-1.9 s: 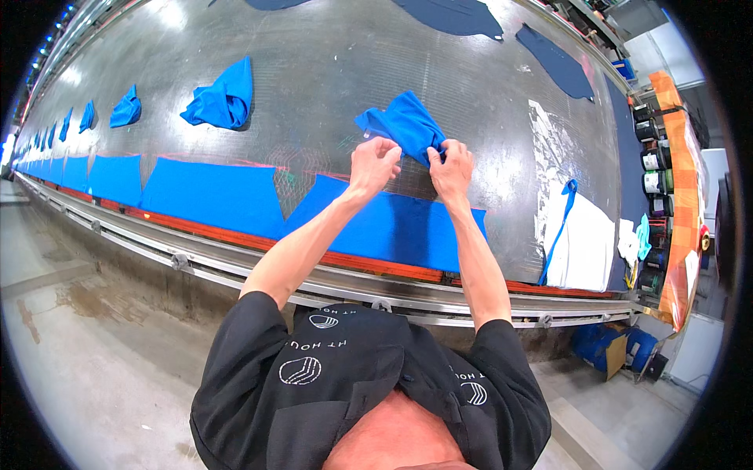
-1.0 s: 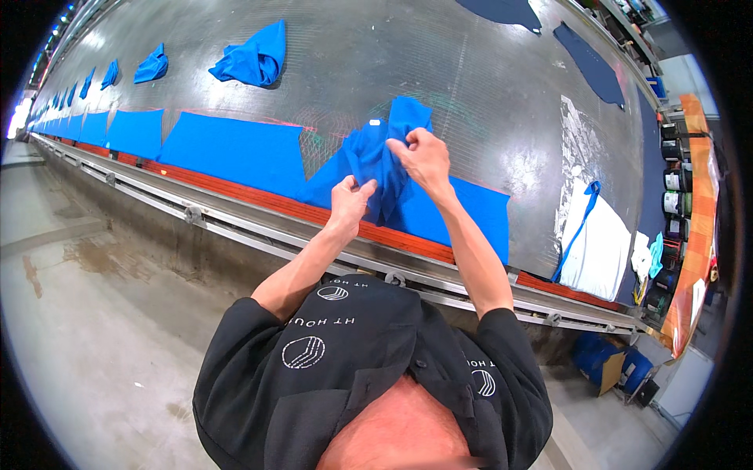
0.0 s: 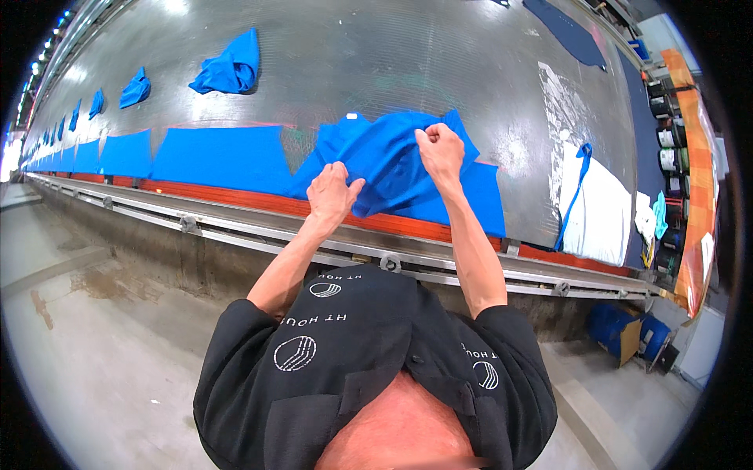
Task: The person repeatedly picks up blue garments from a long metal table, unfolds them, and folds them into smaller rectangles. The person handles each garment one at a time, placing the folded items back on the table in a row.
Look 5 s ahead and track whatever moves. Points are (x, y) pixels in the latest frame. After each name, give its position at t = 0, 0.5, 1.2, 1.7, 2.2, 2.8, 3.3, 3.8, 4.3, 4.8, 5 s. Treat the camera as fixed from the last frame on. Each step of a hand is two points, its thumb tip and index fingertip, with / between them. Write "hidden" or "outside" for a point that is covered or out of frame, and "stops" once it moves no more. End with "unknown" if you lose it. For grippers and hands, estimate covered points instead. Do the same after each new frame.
blue fabric sleeve panel: (394, 155) (390, 151) (407, 161) (409, 162) (412, 137) (426, 55) (416, 94) stops
left hand: (358, 181)/(343, 177) (330, 157)/(330, 157) (320, 180)/(325, 185) (327, 186)/(327, 192) (321, 110)/(325, 114) (320, 50)/(325, 52) (322, 109)/(321, 115) (320, 113)/(317, 122) (322, 120)/(317, 130) stops
right hand: (420, 134)/(428, 134) (456, 122)/(455, 124) (488, 206)/(488, 201) (487, 207)/(488, 209) (522, 143)/(522, 150) (529, 100)/(527, 102) (498, 146)/(499, 150) (497, 154)/(498, 157) (495, 156)/(495, 160) (502, 162)/(500, 169) (512, 174)/(509, 179)

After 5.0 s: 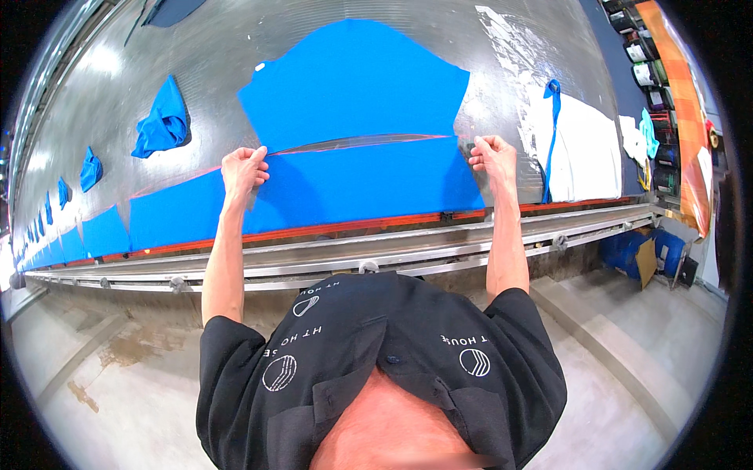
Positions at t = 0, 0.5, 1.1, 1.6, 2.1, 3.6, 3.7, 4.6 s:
left hand: (264, 147)/(261, 157) (264, 148)/(261, 157) (229, 209)/(231, 210) (252, 247)/(240, 241) (247, 247)/(237, 240) (249, 244)/(236, 239) (249, 244)/(236, 238) (197, 288)/(195, 279)
right hand: (476, 137)/(475, 142) (472, 147)/(471, 149) (433, 130)/(446, 115) (288, 162)/(285, 122) (397, 170)/(423, 142) (350, 94)/(362, 63) (335, 98)/(346, 65) (204, 121)/(211, 110)

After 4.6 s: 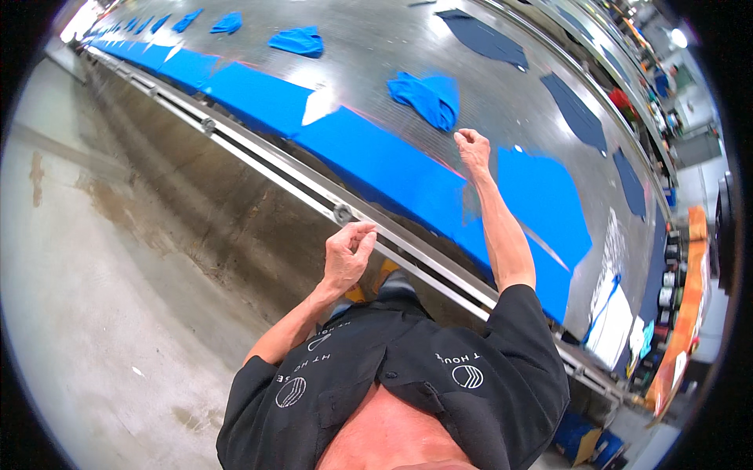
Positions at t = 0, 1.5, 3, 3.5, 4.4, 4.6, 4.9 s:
blue fabric sleeve panel: (426, 99) (368, 132) (390, 154) (389, 147) (430, 105) (451, 66) (442, 89)
left hand: (375, 236)/(376, 228) (325, 145)/(325, 150) (316, 163)/(310, 167) (307, 152)/(305, 158) (374, 27)/(375, 33) (378, 18)/(381, 23) (368, 63)/(367, 69)
right hand: (459, 135)/(462, 132) (368, 114)/(380, 119) (456, 207)/(458, 208) (458, 207)/(460, 206) (534, 115)/(536, 112) (543, 110)/(546, 105) (505, 146)/(508, 143)

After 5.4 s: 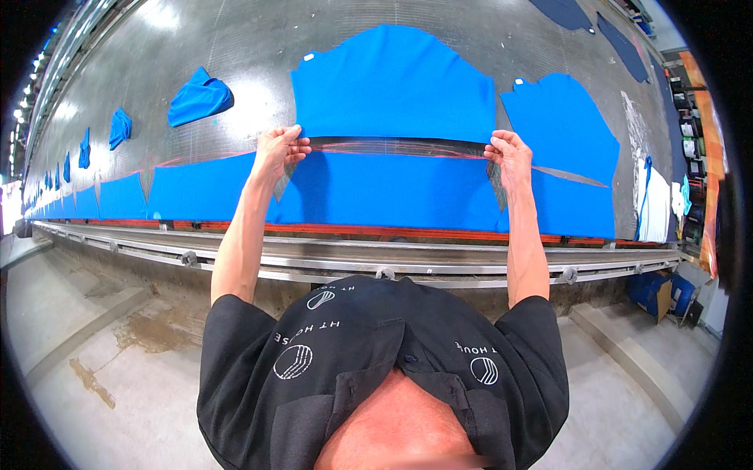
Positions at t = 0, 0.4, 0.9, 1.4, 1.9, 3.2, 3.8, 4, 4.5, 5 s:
left hand: (299, 125)/(300, 133) (299, 133)/(299, 142) (299, 133)/(297, 146) (301, 138)/(297, 148) (297, 141)/(294, 150) (297, 182)/(282, 171) (318, 161)/(299, 143) (306, 164)/(282, 149) (290, 223)/(262, 209) (292, 222)/(267, 208)
right hand: (493, 137)/(494, 133) (492, 144)/(492, 140) (492, 147)/(493, 143) (487, 151)/(486, 148) (505, 155)/(504, 152) (499, 94)/(504, 91) (481, 119)/(504, 106) (428, 141)/(454, 114) (301, 179)/(310, 137) (310, 176)/(316, 138)

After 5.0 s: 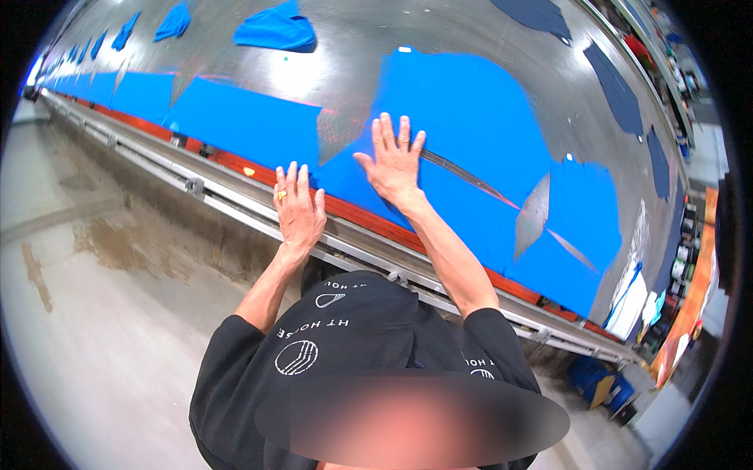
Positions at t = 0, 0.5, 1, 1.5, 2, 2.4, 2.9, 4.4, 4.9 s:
blue fabric sleeve panel: (277, 29) (277, 29) (277, 29) (277, 29) (277, 29) (277, 29) (277, 29) (251, 87) (253, 99)
left hand: (320, 192)/(302, 167) (309, 187)/(293, 162) (309, 186)/(295, 162) (315, 187)/(298, 163) (305, 211)/(294, 181) (204, 203)/(193, 184) (199, 131)/(200, 124) (215, 103)/(214, 107) (206, 111)/(206, 118)
right hand: (357, 155)/(379, 122) (426, 198)/(454, 175) unknown

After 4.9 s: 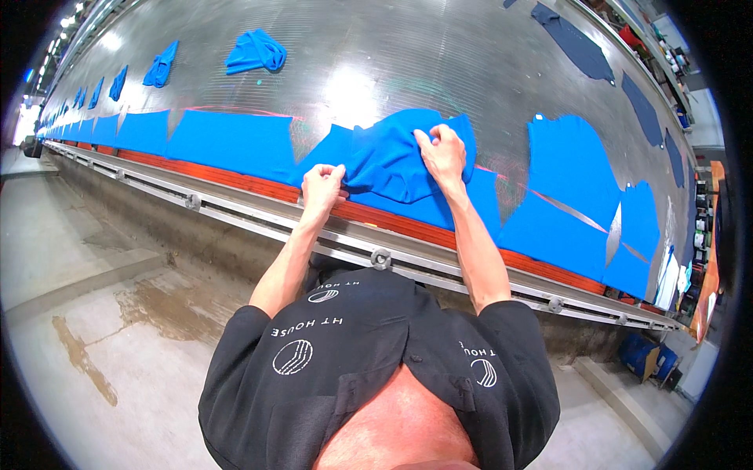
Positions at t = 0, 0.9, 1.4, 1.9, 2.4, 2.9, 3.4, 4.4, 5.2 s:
blue fabric sleeve panel: (402, 155) (428, 153) (414, 163) (407, 162) (408, 162) (432, 93) (437, 56) (426, 98) (425, 100)
left hand: (343, 166)/(339, 174) (311, 155)/(311, 152) (328, 181)/(327, 185) (339, 200)/(336, 206) (331, 201)/(330, 208) (339, 43)/(348, 50) (347, 56)/(352, 63) (337, 113)/(333, 121) (335, 118)/(330, 125)
right hand: (423, 137)/(433, 139) (517, 200)/(522, 187) (497, 205)/(492, 209) (497, 208)/(495, 211) (501, 215)/(501, 218) (549, 107)/(543, 107) (538, 119)/(535, 120) (509, 169)/(507, 172) (506, 170)/(504, 174)

